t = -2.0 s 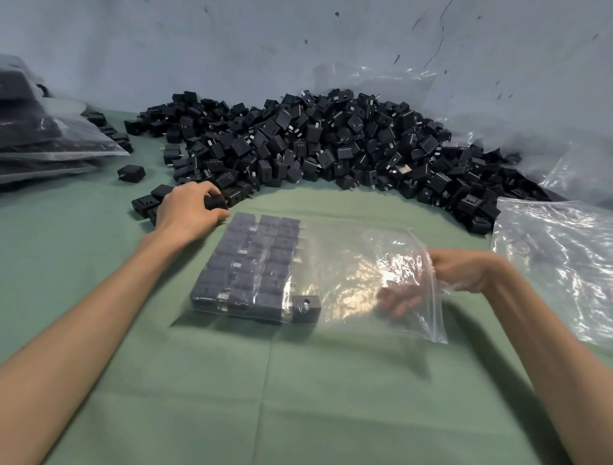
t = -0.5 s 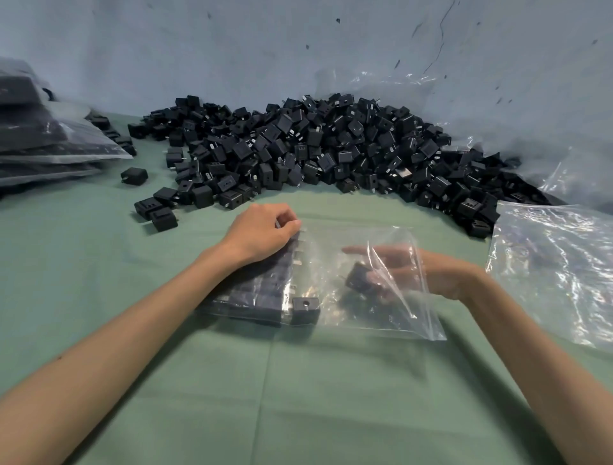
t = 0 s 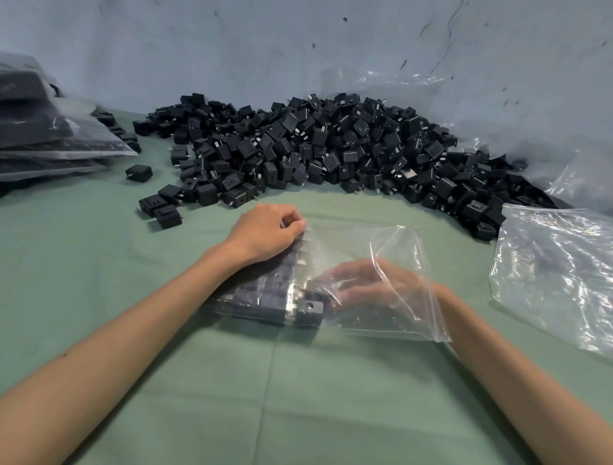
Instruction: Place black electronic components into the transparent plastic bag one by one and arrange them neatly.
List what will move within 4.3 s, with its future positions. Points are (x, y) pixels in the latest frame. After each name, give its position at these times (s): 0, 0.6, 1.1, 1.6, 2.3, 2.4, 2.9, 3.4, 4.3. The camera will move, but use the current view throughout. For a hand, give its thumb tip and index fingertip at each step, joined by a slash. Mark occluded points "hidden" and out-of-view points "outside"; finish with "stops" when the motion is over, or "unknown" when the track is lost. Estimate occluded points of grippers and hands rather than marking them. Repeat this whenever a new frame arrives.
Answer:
black USB charger: (169, 217) (169, 217) (248, 229) (356, 247) (406, 268) (413, 271) (397, 263) (340, 267) (315, 275)
left hand: (304, 219)/(300, 229) (304, 219)/(302, 228) (191, 221)/(188, 213) (375, 223)/(357, 239) (287, 209)/(289, 218) (287, 208)/(290, 219) (288, 211)/(291, 220) stops
right hand: (338, 301)/(320, 289) (367, 298)/(343, 289) (427, 282)/(423, 294) (344, 264)/(348, 235) (409, 289)/(419, 298) (403, 280)/(408, 292) (407, 275)/(376, 257) (336, 276)/(327, 268) (341, 278)/(332, 276)

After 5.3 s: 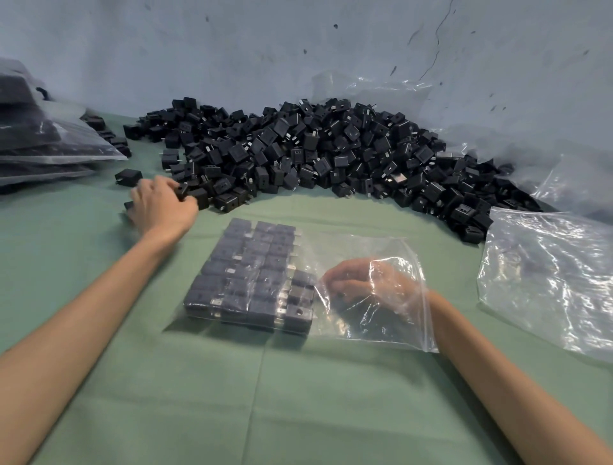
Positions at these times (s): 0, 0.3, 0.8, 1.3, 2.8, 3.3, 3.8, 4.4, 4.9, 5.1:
black USB charger: (130, 208) (186, 205) (285, 199) (363, 245) (364, 277) (309, 266) stops
left hand: (187, 198)/(177, 187) (163, 219)/(145, 193) (294, 206)/(300, 187) (357, 249)/(374, 238) (285, 220)/(295, 223) (285, 221)/(295, 227) (285, 223)/(297, 229) (288, 224)/(298, 229) (240, 203)/(232, 191) (244, 205)/(235, 192)
right hand: (335, 286)/(322, 283) (384, 280)/(372, 282) (391, 223)/(387, 224) (332, 256)/(348, 241) (374, 283)/(353, 256) (330, 271)/(320, 261) (326, 275)/(319, 273) (328, 277)/(316, 272) (376, 292)/(356, 289) (393, 289)/(381, 299)

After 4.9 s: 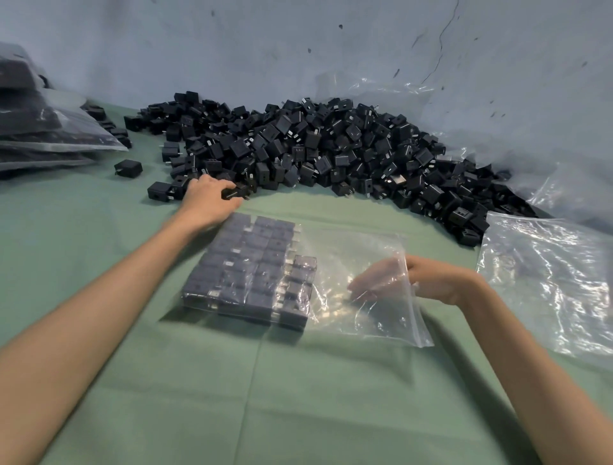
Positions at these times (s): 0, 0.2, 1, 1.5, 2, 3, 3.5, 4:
black USB charger: (229, 193) (231, 192) (335, 206) (409, 270) (324, 250) (305, 252) stops
black USB charger: (197, 191) (197, 191) (197, 191) (197, 191) (197, 191) (214, 182) (221, 178) (395, 218)
left hand: (240, 198)/(232, 186) (244, 201)/(235, 186) (341, 198)/(316, 202) (300, 196)/(293, 215) (292, 200)/(287, 219) (222, 190)/(227, 185) (231, 185)/(236, 177) (389, 219)/(368, 199)
right hand: (373, 290)/(353, 287) (390, 287)/(377, 297) (367, 238)/(356, 181) (406, 286)/(400, 283) (332, 260)/(329, 234) (331, 258)/(320, 256) (381, 284)/(359, 273) (359, 236)/(348, 210)

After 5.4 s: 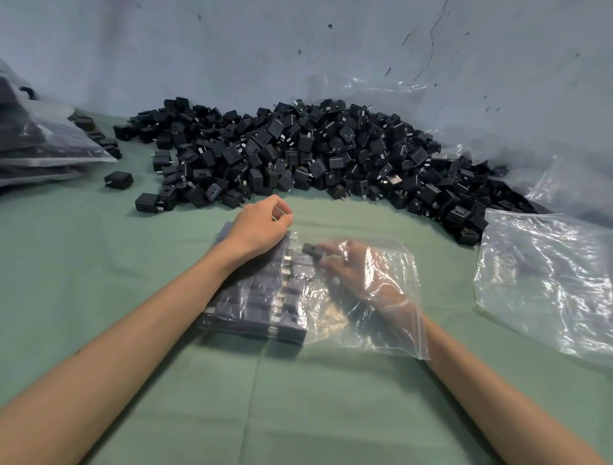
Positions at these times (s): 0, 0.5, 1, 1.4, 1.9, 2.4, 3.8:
black USB charger: (196, 197) (196, 197) (218, 188) (238, 181) (266, 170) (433, 241) (327, 247)
left hand: (290, 213)/(291, 213) (289, 214)/(291, 216) (214, 204)/(221, 192) (215, 207)/(203, 185) (278, 170)/(270, 166) (335, 210)/(318, 206) (307, 235)/(305, 236)

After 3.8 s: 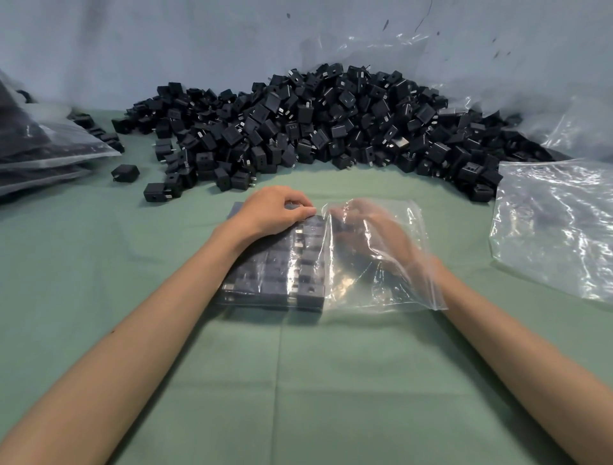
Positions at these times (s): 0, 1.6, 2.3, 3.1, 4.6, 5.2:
black USB charger: (337, 217) (327, 208) (328, 212) (328, 215) (318, 210) (312, 205)
left hand: (316, 208)/(313, 209) (315, 212)/(320, 202) (324, 218)/(327, 202) (331, 219)/(336, 202) (338, 219)/(337, 204) (301, 203)/(309, 206)
right hand: (337, 219)/(335, 225) (329, 217)/(327, 203) (340, 214)/(334, 210) (340, 240)/(324, 210) (339, 235)/(323, 216) (315, 247)/(301, 222)

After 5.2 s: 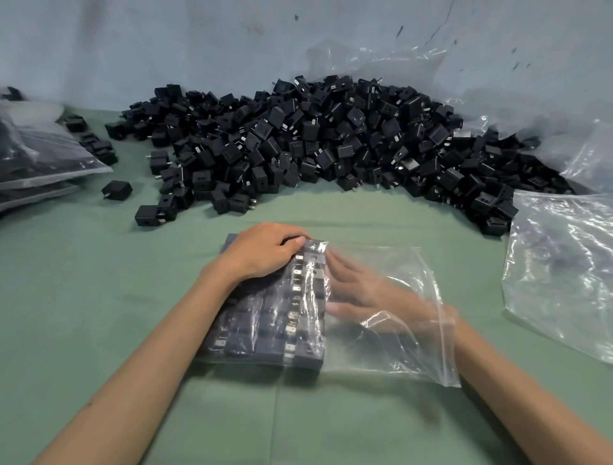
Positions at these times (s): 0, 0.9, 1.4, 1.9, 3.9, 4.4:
black USB charger: (220, 201) (220, 201) (213, 203) (207, 204) (339, 348) (339, 354)
left hand: (302, 235)/(312, 237) (305, 230)/(298, 248) (257, 200)/(263, 199) (218, 206)/(211, 199) (196, 197)/(188, 189) (164, 221)/(152, 198)
right hand: (317, 293)/(303, 260) (315, 288)/(307, 248) (331, 291)/(331, 289) (385, 295)/(365, 299) (355, 349)/(334, 331) (353, 342)/(343, 342)

